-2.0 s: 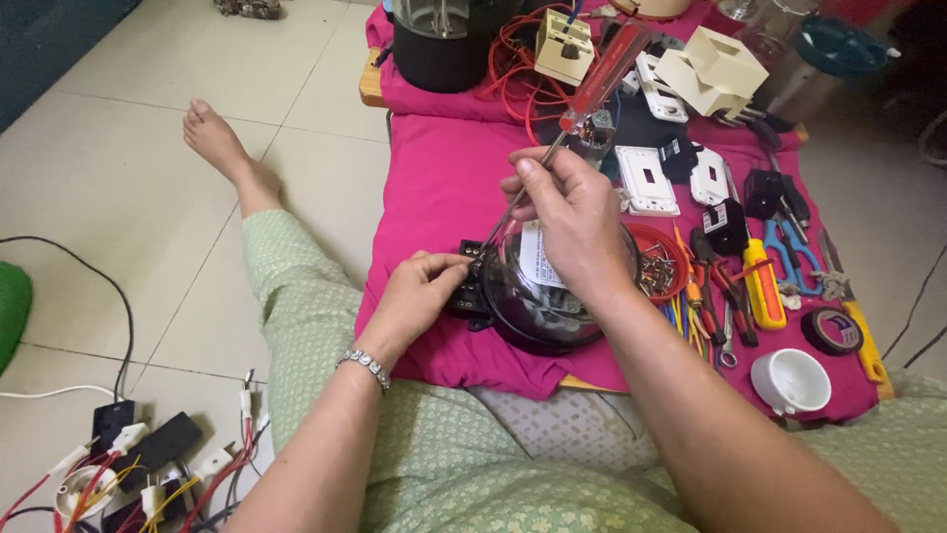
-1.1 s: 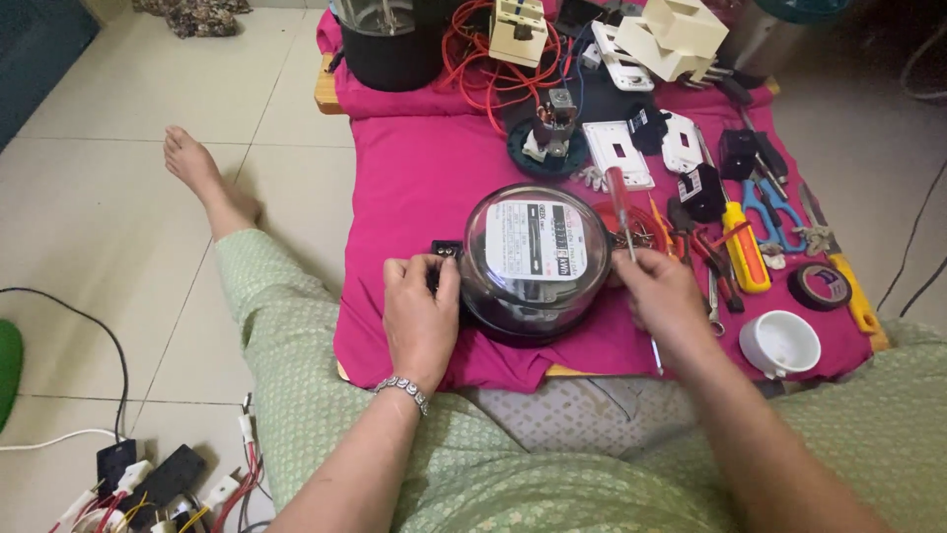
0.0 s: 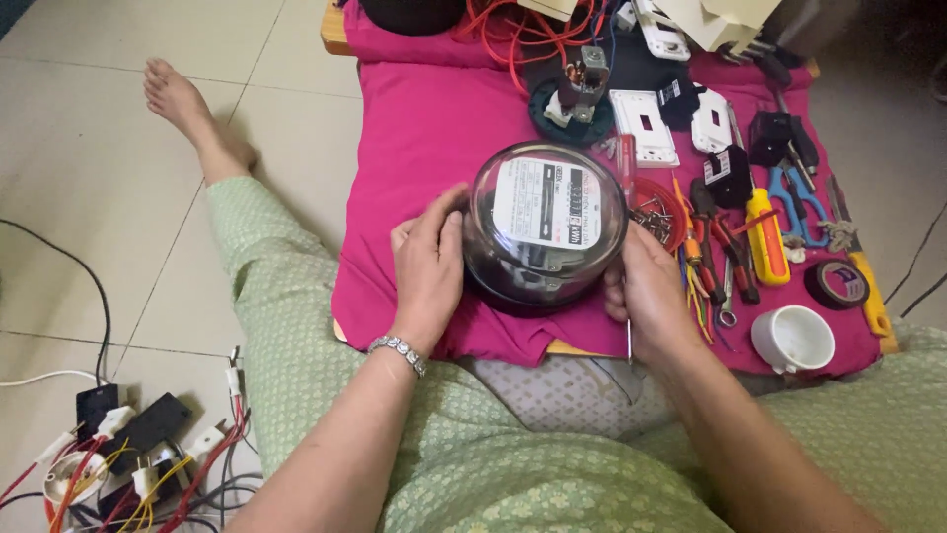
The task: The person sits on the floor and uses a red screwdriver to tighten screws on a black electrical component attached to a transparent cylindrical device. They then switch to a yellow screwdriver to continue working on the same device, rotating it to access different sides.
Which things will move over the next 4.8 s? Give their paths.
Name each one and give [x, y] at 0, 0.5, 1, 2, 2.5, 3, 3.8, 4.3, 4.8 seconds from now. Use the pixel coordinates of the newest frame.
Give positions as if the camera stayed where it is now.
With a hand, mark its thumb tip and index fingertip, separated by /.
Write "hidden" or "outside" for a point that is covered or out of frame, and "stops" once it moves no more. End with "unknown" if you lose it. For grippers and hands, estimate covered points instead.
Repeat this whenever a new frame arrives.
black electric meter with clear dome: [542, 227] [532, 230] [517, 206] [505, 164] [496, 177] [505, 177] [508, 174] [521, 172] [508, 178]
red-handled screwdriver: [629, 244] [622, 240] [612, 214] [604, 124] [603, 176] [643, 197] [629, 201] stops
yellow-handled screwdriver: [758, 200] [758, 200] [758, 200] [758, 200] [758, 200] [758, 200] [754, 208] [766, 209] [727, 222]
left hand: [456, 222]/[466, 194] [436, 249]/[426, 233] [414, 209]/[408, 187] [406, 185]/[389, 159] [407, 201]/[375, 169] [423, 184]/[386, 150] [447, 170]/[396, 157] [531, 183]/[466, 112] [585, 228]/[573, 151]
right hand: [620, 219]/[598, 227] [619, 242]/[606, 252] [602, 211]/[591, 220] [592, 148]/[585, 146] [602, 186]/[586, 179] [652, 213]/[647, 177] [742, 249]/[781, 223] [789, 240]/[805, 215] [723, 273]/[748, 239]

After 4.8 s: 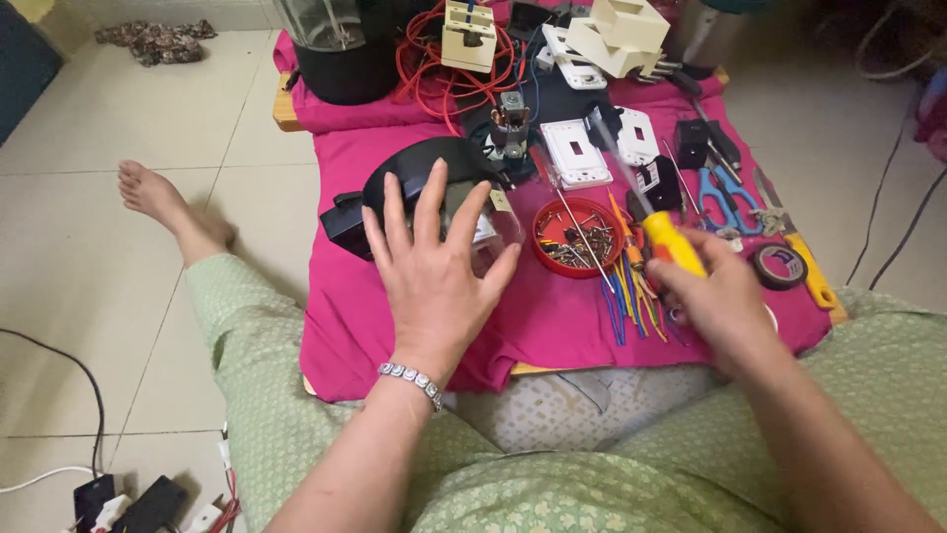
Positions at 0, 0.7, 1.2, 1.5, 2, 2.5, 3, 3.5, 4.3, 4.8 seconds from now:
yellow-handled screwdriver: [656, 222] [588, 311] [585, 315] [586, 317] [598, 312] [588, 312] [596, 312] stops
left hand: [510, 248]/[483, 183] [511, 244]/[480, 152] [512, 250]/[479, 158] [511, 250]/[478, 165] [490, 250]/[472, 163] [502, 242]/[476, 161] [495, 249]/[477, 160] stops
right hand: [654, 269]/[675, 234] [607, 373]/[609, 337] [602, 374]/[604, 341] [610, 369]/[600, 340] [617, 359]/[622, 314] [634, 330]/[594, 351] [644, 324]/[599, 350] [634, 336]/[613, 339] [651, 322]/[600, 341] [636, 336]/[608, 332]

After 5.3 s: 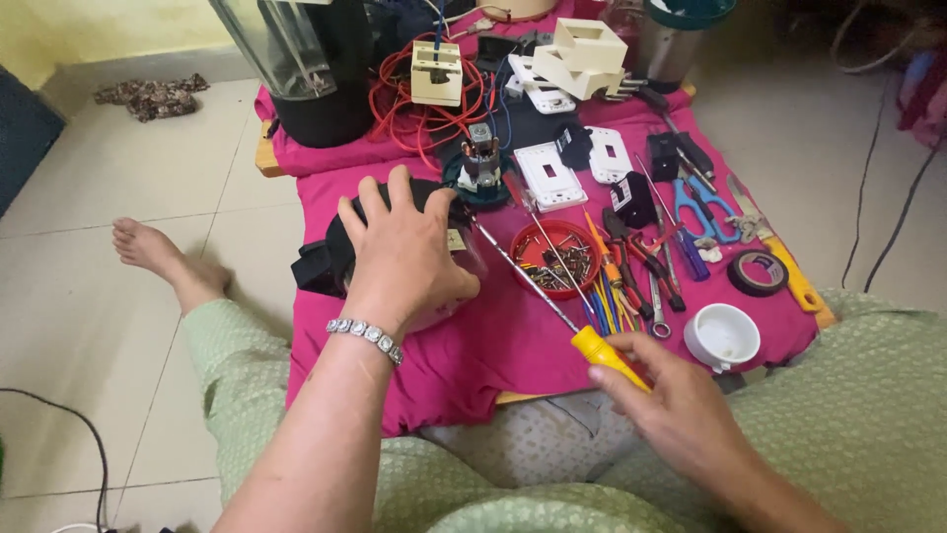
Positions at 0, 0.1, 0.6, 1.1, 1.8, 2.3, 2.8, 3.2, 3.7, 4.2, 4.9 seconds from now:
black electric meter with clear dome: [395, 253] [397, 251] [396, 248] [395, 251] [396, 252] [395, 252] [401, 244] [417, 235] [431, 235] [426, 246] [433, 237]
yellow-handled screwdriver: [577, 332] [577, 330] [576, 330] [571, 329] [574, 325] [574, 329] [578, 322] [601, 335] [594, 349] [577, 354] [573, 379]
left hand: [461, 283]/[440, 197] [461, 282]/[439, 193] [461, 280]/[440, 194] [461, 282]/[437, 199] [463, 282]/[437, 198] [462, 284]/[436, 197] [470, 271]/[449, 192] [512, 267]/[474, 193] [517, 209]/[511, 153] [445, 238]/[443, 185] [403, 243]/[385, 171]
right hand: [598, 376]/[600, 352] [601, 359]/[588, 358] [591, 373]/[590, 355] [597, 363]/[582, 362] [613, 330]/[588, 378] [598, 355]/[576, 359] [625, 327]/[586, 363] [615, 372]/[600, 385] [603, 387]/[592, 392] [584, 396]/[574, 398] [596, 431]/[590, 399]

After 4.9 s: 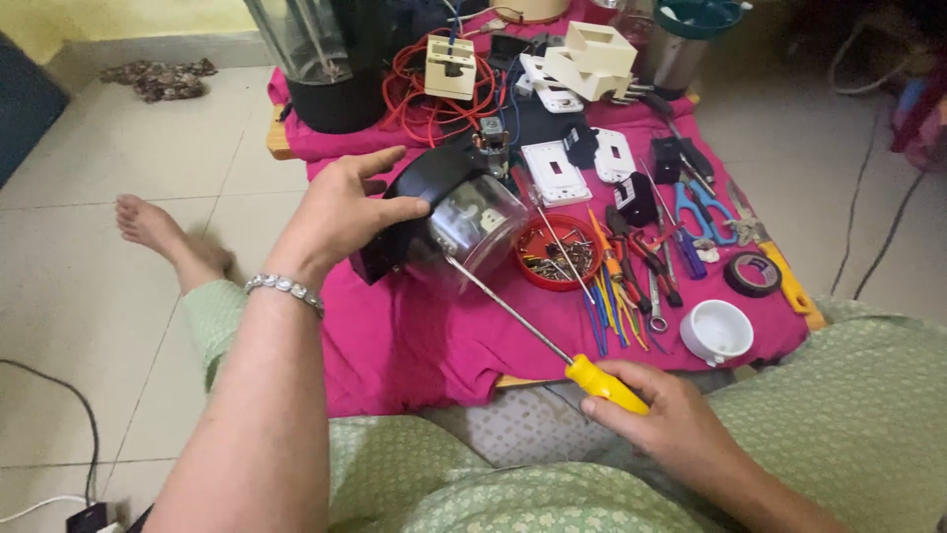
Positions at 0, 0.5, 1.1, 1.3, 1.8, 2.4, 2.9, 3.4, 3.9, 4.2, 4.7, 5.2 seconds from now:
yellow-handled screwdriver: [571, 361] [539, 360] [517, 376] [514, 372] [512, 371] [510, 373] [494, 378] [496, 372] [498, 365] [493, 369] [497, 367] [490, 371]
left hand: [416, 219]/[401, 150] [327, 232]/[367, 230] [336, 227]/[370, 225] [336, 226]/[372, 228] [337, 225]/[373, 229] [342, 226]/[375, 231] [332, 225]/[362, 224] [328, 229]/[355, 223] [325, 232]/[350, 227] [325, 229]/[350, 222] [326, 226]/[352, 217] [334, 212]/[363, 212]
right hand: [592, 411]/[587, 382] [557, 407]/[561, 373] [538, 416]/[541, 394] [534, 413]/[539, 388] [532, 411]/[533, 390] [532, 398]/[523, 401] [514, 438]/[514, 406] [541, 384]/[512, 406] [527, 404]/[527, 372] [538, 373]/[496, 405] [519, 406]/[519, 374] [521, 369]/[482, 406]

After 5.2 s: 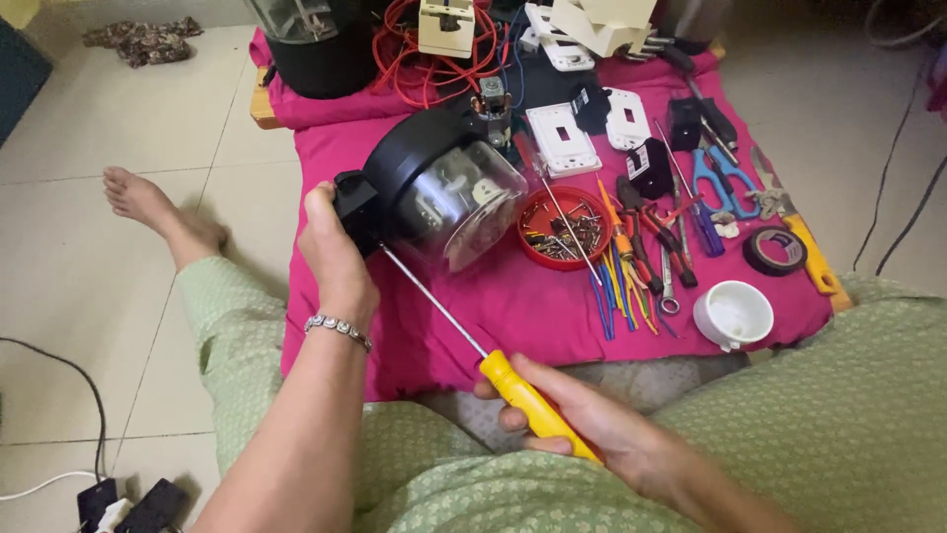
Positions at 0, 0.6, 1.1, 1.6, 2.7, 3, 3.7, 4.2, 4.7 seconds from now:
black electric meter with clear dome: [436, 187] [436, 180] [439, 185] [435, 181] [428, 182] [434, 189] [427, 181] [434, 191] [414, 194]
yellow-handled screwdriver: [487, 358] [495, 336] [484, 350] [490, 342] [481, 354] [479, 358] [479, 349] [480, 347] [555, 329]
left hand: [317, 189]/[350, 189] [320, 174]/[353, 178] [319, 175]/[353, 177] [314, 178]/[345, 176] [309, 188]/[340, 185] [312, 190]/[345, 192] [305, 190]/[338, 186] [313, 181]/[344, 184] [295, 191]/[321, 184]
right hand: [520, 356]/[478, 395] [519, 381]/[518, 331] [526, 360]/[484, 378] [513, 373]/[513, 351] [502, 383]/[490, 388] [514, 358]/[472, 404] [503, 379]/[488, 370] [517, 347]/[471, 382] [577, 368]/[553, 354]

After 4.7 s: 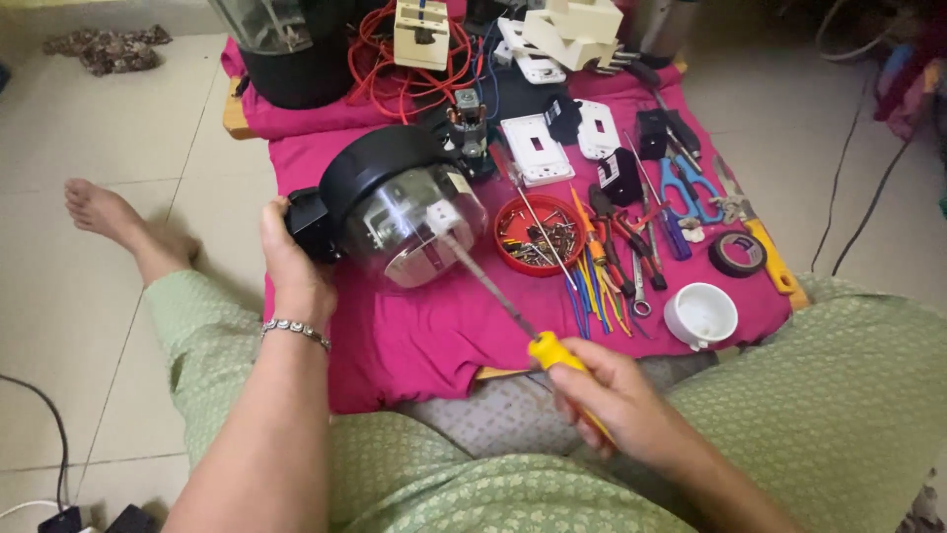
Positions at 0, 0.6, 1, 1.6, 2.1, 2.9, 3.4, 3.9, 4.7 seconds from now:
yellow-handled screwdriver: [536, 336] [560, 323] [550, 318] [549, 314] [557, 301] [554, 307] [551, 310] stops
left hand: [272, 205]/[299, 198] [256, 180]/[265, 168] [436, 174]/[380, 126] [433, 175]/[388, 135] [440, 162]/[397, 133] [439, 168]/[406, 133] [441, 166]/[408, 130] [443, 172]/[413, 134] [443, 174]/[414, 139]
right hand: [559, 374]/[535, 361] [573, 355]/[556, 359] [561, 356]/[554, 345] [567, 340]/[541, 341] [574, 337]/[571, 334] [576, 328]/[555, 342] [569, 359]/[567, 336] [596, 328]/[563, 372] [563, 365]/[569, 339]

